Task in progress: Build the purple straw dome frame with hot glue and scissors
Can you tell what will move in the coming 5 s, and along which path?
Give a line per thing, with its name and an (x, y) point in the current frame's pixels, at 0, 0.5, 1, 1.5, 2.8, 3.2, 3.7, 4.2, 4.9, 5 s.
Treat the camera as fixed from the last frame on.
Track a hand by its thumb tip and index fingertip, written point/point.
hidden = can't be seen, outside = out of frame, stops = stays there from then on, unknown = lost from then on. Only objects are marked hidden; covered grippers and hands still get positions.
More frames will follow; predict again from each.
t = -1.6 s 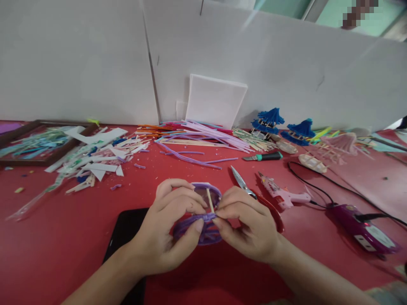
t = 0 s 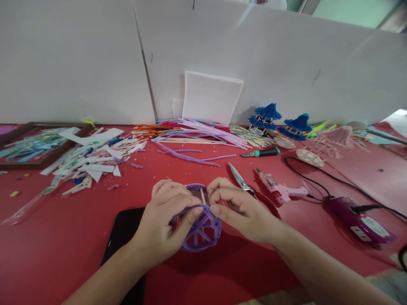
purple straw dome frame: (198, 219) (200, 225) (200, 229) (195, 216) (205, 218) (205, 221) (202, 230) (198, 233) (200, 239) (202, 243)
left hand: (197, 207)/(200, 211) (200, 206)/(201, 211) (200, 205)/(202, 211) (190, 190)/(190, 195) (197, 207)/(200, 211) (198, 199)/(197, 214) (196, 200)/(196, 197) (200, 208)/(206, 202) (195, 218)/(221, 214) (203, 228)/(222, 219)
right hand: (210, 207)/(215, 215) (212, 204)/(216, 215) (207, 209)/(214, 217) (205, 208)/(212, 202) (213, 208)/(210, 206) (212, 205)/(205, 203) (212, 201)/(216, 210) (207, 200)/(207, 210) (197, 152)/(194, 148) (176, 156)/(174, 153)

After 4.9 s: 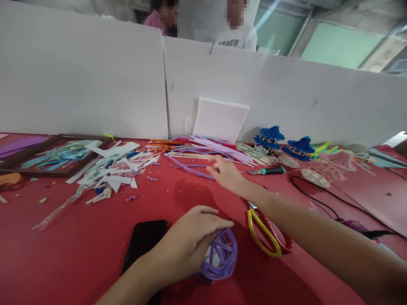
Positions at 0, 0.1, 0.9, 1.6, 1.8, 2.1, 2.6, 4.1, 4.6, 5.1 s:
purple straw dome frame: (218, 253) (220, 257) (212, 251) (212, 251) (222, 254) (222, 252) (213, 248) (207, 244) stops
pink hot glue gun: (289, 207) (289, 207) (289, 207) (289, 207) (289, 207) (289, 207) (281, 189) (262, 208) (260, 215) (254, 219)
short purple straw piece: (152, 179) (152, 179) (185, 191) (224, 205) stops
left hand: (213, 232)/(237, 229) (221, 241)/(238, 233) (168, 185)/(169, 172) (196, 198)/(195, 203) (216, 227)/(231, 221) (215, 233)/(227, 211) (210, 222)/(216, 215) (209, 216)/(211, 220) (205, 208)/(205, 220) (203, 205)/(200, 218)
right hand: (210, 167)/(207, 164) (190, 170)/(188, 167) (161, 175)/(161, 170) (240, 204)/(230, 205) (263, 196)/(251, 190) (302, 209)/(285, 195) (283, 197)/(274, 185) (258, 217)/(247, 209) (262, 225)/(255, 220) (260, 231)/(252, 225)

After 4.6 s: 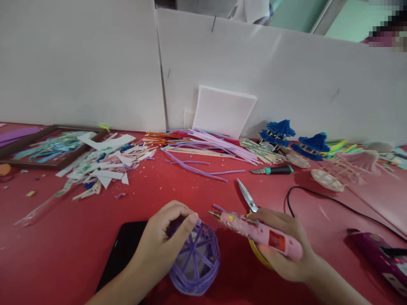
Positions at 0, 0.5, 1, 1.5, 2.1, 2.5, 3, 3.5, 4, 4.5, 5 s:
purple straw dome frame: (195, 258) (196, 257) (198, 257) (199, 254) (199, 253) (199, 252) (199, 254) (201, 263) (204, 273) (204, 270) (204, 269)
pink hot glue gun: (259, 232) (250, 235) (250, 239) (254, 237) (261, 238) (265, 238) (276, 224) (284, 212) stops
left hand: (195, 214)/(195, 227) (194, 209)/(191, 223) (195, 211)/(192, 223) (194, 210)/(192, 220) (195, 210)/(193, 221) (194, 210)/(192, 219) (196, 212)/(194, 222) (201, 224)/(196, 231) (202, 228)/(199, 232) (202, 228)/(198, 236) (202, 229)/(199, 235)
right hand: (262, 237)/(253, 231) (259, 244)/(250, 239) (258, 245)/(252, 242) (261, 242)/(261, 247) (266, 242)/(272, 251) (270, 243)/(281, 254) unknown

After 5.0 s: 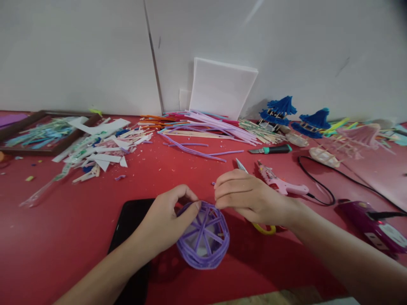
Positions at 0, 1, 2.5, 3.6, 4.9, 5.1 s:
purple straw dome frame: (203, 236) (202, 234) (216, 228) (218, 231) (216, 226) (214, 233)
right hand: (227, 198)/(217, 213) (232, 218)/(219, 220) (210, 199)/(205, 204) (211, 205)/(208, 207) (207, 195)/(208, 199) (210, 194)/(209, 203)

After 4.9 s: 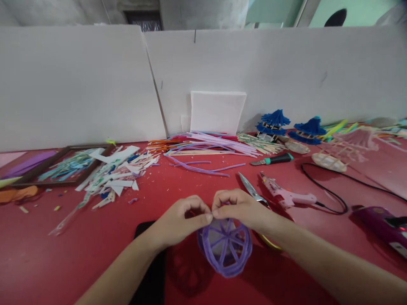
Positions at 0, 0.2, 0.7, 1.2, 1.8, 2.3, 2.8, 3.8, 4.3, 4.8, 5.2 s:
purple straw dome frame: (225, 243) (224, 251) (223, 250) (224, 249) (221, 254) (221, 255) (221, 254) (215, 248) stops
left hand: (212, 216)/(207, 221) (211, 224)/(206, 229) (209, 222)/(205, 228) (211, 220)/(207, 229) (209, 222)/(206, 231) (209, 221)/(206, 231) (210, 220)/(207, 230) (208, 217)/(210, 210) (217, 224)/(215, 231) (211, 223)/(214, 221) (217, 228)/(222, 233)
right hand: (214, 211)/(216, 215) (216, 210)/(217, 220) (223, 214)/(234, 223) (224, 218)/(231, 225) (223, 219)/(237, 228) (227, 222)/(232, 228) (227, 223)/(232, 227) (220, 218)/(214, 220) (216, 225)/(220, 234) (217, 226)/(218, 235) (214, 232)/(218, 244)

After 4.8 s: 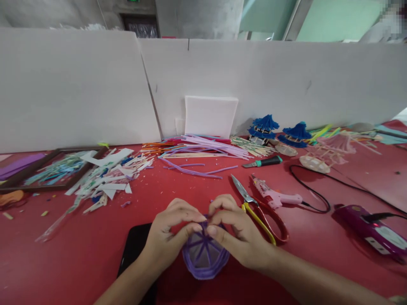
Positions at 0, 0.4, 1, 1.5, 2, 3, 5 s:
purple straw dome frame: (205, 248) (206, 251) (208, 253) (208, 251) (208, 250) (207, 249) (194, 228)
left hand: (202, 224)/(205, 222) (208, 228)/(212, 233) (209, 229)/(213, 237) (205, 227)/(212, 233) (192, 215)/(194, 230) (171, 207)/(175, 219) (181, 221)/(173, 192)
right hand: (208, 227)/(209, 236) (205, 232)/(209, 244) (204, 235)/(215, 244) (210, 229)/(215, 239) (210, 229)/(211, 238) (210, 228)/(207, 233) unknown

